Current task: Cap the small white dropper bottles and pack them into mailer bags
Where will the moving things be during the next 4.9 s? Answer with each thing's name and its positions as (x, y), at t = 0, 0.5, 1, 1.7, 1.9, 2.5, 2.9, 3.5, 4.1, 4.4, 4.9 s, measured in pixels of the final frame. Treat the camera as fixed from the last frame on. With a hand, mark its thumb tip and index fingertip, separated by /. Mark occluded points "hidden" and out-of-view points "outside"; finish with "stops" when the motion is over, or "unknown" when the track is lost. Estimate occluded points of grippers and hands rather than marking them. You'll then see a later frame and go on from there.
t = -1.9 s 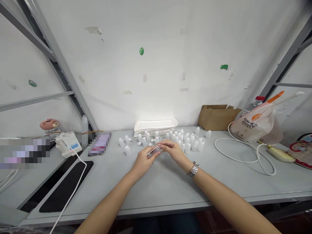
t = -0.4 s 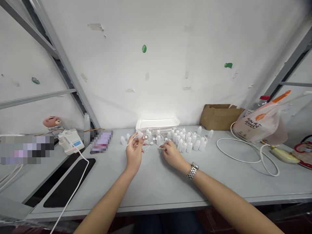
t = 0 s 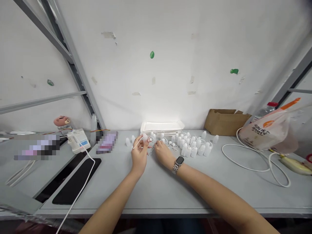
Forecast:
small white dropper bottle: (145, 138) (147, 138) (149, 139) (160, 147) (161, 147) (161, 148) (160, 150) (160, 148) (158, 149) (161, 148) (165, 154)
left hand: (149, 139)/(144, 135) (151, 140)/(146, 137) (153, 142)/(150, 138) (163, 150)/(162, 145) (162, 150)/(163, 147) (162, 149)/(163, 147) (160, 150)/(160, 146) (159, 151)/(161, 146) (156, 150)/(160, 147) (160, 151)/(161, 147) (164, 157)/(167, 153)
right hand: (158, 149)/(154, 149) (160, 151)/(156, 154) (166, 141)/(162, 141) (164, 141)/(162, 141) (164, 142)/(161, 141) (163, 142)/(164, 145) (163, 145)/(163, 146) (163, 144)/(165, 148) (162, 147)/(164, 151) (166, 138)/(166, 144) (164, 145)/(164, 146)

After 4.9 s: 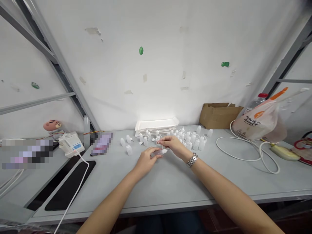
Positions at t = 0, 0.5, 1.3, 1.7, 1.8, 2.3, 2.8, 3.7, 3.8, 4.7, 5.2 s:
small white dropper bottle: (160, 151) (160, 150) (155, 143) (156, 143) (156, 143) (156, 144) (156, 145) (157, 142) (160, 140) (168, 135) hidden
left hand: (159, 154)/(162, 150) (159, 153)/(161, 149) (155, 145)/(156, 143) (155, 146)/(156, 143) (155, 146)/(156, 143) (155, 146)/(157, 144) (155, 148)/(157, 148) (154, 145)/(155, 142) (149, 142)/(150, 140) (143, 141)/(145, 139) (147, 142)/(146, 139)
right hand: (158, 142)/(159, 143) (159, 139)/(161, 141) (162, 135)/(160, 137) (163, 135)/(161, 137) (162, 135)/(161, 137) (162, 136)/(161, 138) (160, 139)/(162, 143) (162, 134)/(162, 137) (163, 134)/(163, 136) (166, 129)/(164, 126) (166, 137)/(164, 140)

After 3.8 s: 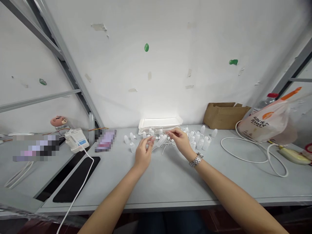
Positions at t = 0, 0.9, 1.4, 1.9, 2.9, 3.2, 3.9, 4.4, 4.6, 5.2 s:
small white dropper bottle: (163, 138) (172, 134) hidden hidden hidden hidden hidden hidden hidden hidden
small white dropper bottle: (214, 133) (214, 133) (214, 133) (214, 133) hidden hidden (209, 124) (157, 142) (153, 140) (148, 139)
left hand: (153, 140)/(154, 138) (147, 139)/(149, 137) (151, 140)/(150, 137) (151, 142)/(150, 137) (151, 143)/(151, 138) (151, 143)/(152, 138) (153, 142)/(152, 137) (158, 145)/(156, 137) (156, 143)/(154, 139) (155, 140)/(153, 137)
right hand: (167, 132)/(167, 134) (170, 127)/(168, 124) (170, 136)/(168, 138) (173, 131)/(172, 133) (202, 117)/(196, 118) (222, 125)/(222, 119) (210, 123)/(210, 121) (161, 141)/(159, 137) (170, 136)/(168, 133) (168, 147)/(166, 148)

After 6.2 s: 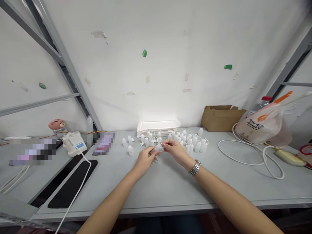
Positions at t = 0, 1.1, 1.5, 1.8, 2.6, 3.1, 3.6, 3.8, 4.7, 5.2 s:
small white dropper bottle: (158, 149) (158, 148) (158, 148) (158, 148) (154, 151) (155, 150) (153, 143) (149, 141) stops
left hand: (160, 151)/(160, 150) (159, 150)/(161, 149) (159, 150)/(161, 148) (160, 149)/(162, 149) (158, 151)/(152, 141) (157, 152)/(153, 139) (153, 147)/(154, 140) (151, 143)/(149, 137) stops
right hand: (161, 143)/(163, 146) (162, 142)/(159, 144) (161, 144)/(159, 146) (162, 143)/(158, 144) (158, 146)/(158, 149) (159, 145)/(158, 146) (169, 136)/(165, 137) (171, 144)/(165, 143) (169, 148)/(165, 147) (171, 148)/(165, 149)

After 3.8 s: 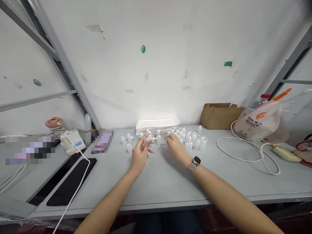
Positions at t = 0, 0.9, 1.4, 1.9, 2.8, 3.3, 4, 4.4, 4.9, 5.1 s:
small white dropper bottle: (148, 138) (147, 137) (147, 137) (148, 137) (155, 142) (151, 142) (157, 145) (157, 145) (153, 147) (154, 146)
left hand: (150, 140)/(148, 135) (150, 139)/(148, 134) (150, 139)/(148, 135) (150, 140)/(148, 135) (156, 144)/(156, 139) (154, 142)/(154, 139) (158, 145)/(160, 142) (158, 145)/(157, 140) (156, 147)/(152, 138) (155, 148)/(153, 138)
right hand: (170, 142)/(164, 140) (168, 145)/(164, 145) (170, 146)/(164, 146) (170, 145)/(166, 145) (164, 137)/(161, 134) (161, 143)/(155, 140) (162, 140)/(160, 138) (161, 141)/(160, 139) (161, 141)/(160, 142) (160, 141)/(161, 144)

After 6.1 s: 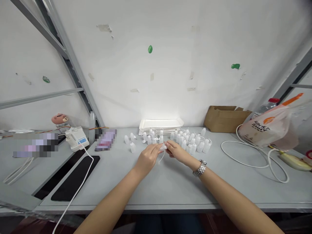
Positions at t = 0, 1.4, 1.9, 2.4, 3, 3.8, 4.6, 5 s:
right hand: (164, 141)/(169, 149) (164, 146)/(161, 145) (171, 137)/(169, 138) (173, 134)/(173, 137) (170, 137)/(169, 140) (169, 137)/(169, 141) (169, 137)/(167, 142) (169, 135)/(170, 139)

